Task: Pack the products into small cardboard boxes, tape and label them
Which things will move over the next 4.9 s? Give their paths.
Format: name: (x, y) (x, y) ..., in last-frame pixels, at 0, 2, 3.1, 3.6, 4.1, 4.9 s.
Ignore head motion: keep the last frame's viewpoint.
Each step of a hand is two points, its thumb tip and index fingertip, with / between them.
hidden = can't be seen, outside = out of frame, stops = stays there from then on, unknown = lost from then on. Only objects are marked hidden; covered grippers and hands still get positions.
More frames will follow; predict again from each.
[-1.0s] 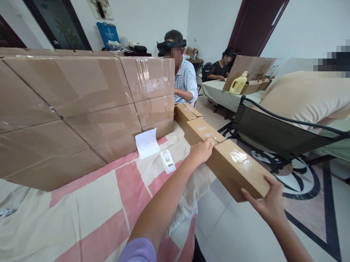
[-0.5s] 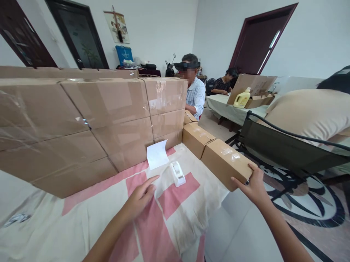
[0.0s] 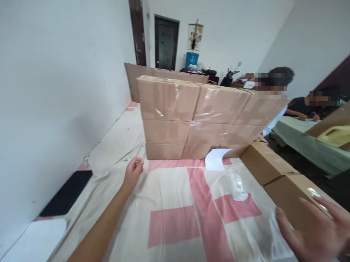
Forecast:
small cardboard box: hidden hidden hidden (244, 251) (257, 261) (261, 255)
purple tissue pack: hidden hidden hidden (141, 152) outside (219, 226)

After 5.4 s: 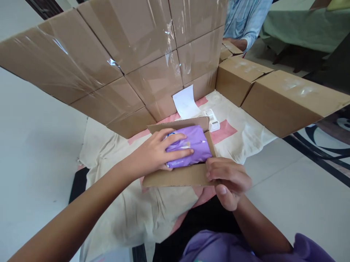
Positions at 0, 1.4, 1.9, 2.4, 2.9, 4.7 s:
small cardboard box: (179, 156) (164, 160) (161, 159) (168, 157) (169, 156) (158, 148)
purple tissue pack: (187, 146) (166, 158) stops
left hand: (174, 162)/(190, 153) (137, 164)/(144, 165) unknown
right hand: (219, 188)/(210, 186) (190, 155)/(190, 155) (192, 152)/(192, 153) (193, 151)/(192, 154) (193, 151)/(192, 153) (214, 121)/(218, 121)

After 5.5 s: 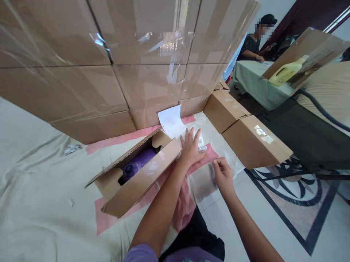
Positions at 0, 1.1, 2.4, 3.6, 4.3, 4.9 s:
small cardboard box: (137, 173) (132, 170) (139, 157) (126, 162) stops
flat white label sheet: (172, 121) (172, 121) (170, 118) (163, 110) (163, 132) (158, 127)
strip of clear tape: (211, 159) (122, 172) (102, 173) stops
left hand: (204, 151)/(200, 130) (92, 179)/(96, 183) (97, 147)/(99, 151) (153, 135)/(152, 131) (165, 139)/(169, 135) (150, 131)/(153, 134)
right hand: (214, 160)/(213, 165) (149, 146)/(140, 140) (162, 131)/(177, 117) (188, 124)/(185, 127) (172, 139)/(171, 141) (175, 136)/(173, 138)

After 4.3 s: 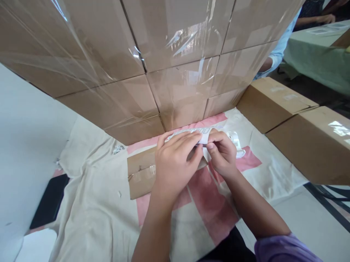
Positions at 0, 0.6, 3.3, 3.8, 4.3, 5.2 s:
small cardboard box: (150, 172) (150, 172) (288, 122) (297, 127) stops
flat white label sheet: (197, 135) (192, 131) (221, 167) (211, 155) (183, 160) (183, 160)
crumpled label sheet: hidden hidden (304, 64) (298, 76) (248, 123) (241, 142)
left hand: (199, 143)/(204, 139) (184, 136)/(186, 138) (175, 140)/(178, 146) (215, 159)/(218, 150) (229, 168)/(230, 148) (214, 139)/(217, 131)
right hand: (208, 144)/(206, 147) (211, 140)/(207, 142) (325, 131)/(335, 125) (301, 92)/(304, 91) (252, 140)/(253, 142) (255, 160)/(255, 162)

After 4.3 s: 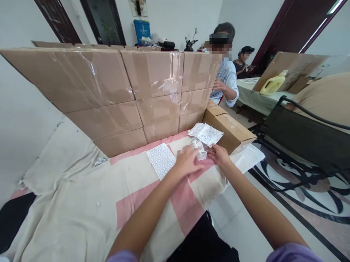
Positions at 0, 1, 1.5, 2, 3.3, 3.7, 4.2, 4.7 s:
white tape dispenser: (199, 150) hidden hidden (177, 144) stops
crumpled label sheet: (206, 133) (203, 146) (199, 159) hidden (176, 128) (190, 131) (192, 133) (191, 134)
left hand: (197, 165)/(196, 151) (185, 146)/(187, 139) (176, 153)/(186, 138) (146, 155)/(152, 150) (144, 154)/(149, 151) (145, 154)/(150, 151) stops
right hand: (209, 144)/(211, 146) (211, 156)/(212, 159) (208, 177)/(212, 177) unknown

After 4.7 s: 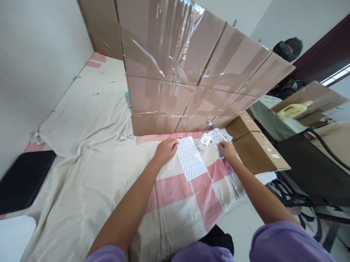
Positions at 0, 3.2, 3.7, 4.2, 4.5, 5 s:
teal product pouch: (128, 98) hidden hidden (102, 253) outside outside
small cardboard box: hidden (180, 248) outside outside outside outside
right hand: (220, 146)/(219, 147) outside outside (242, 254)/outside (233, 255)/outside (232, 256)/outside

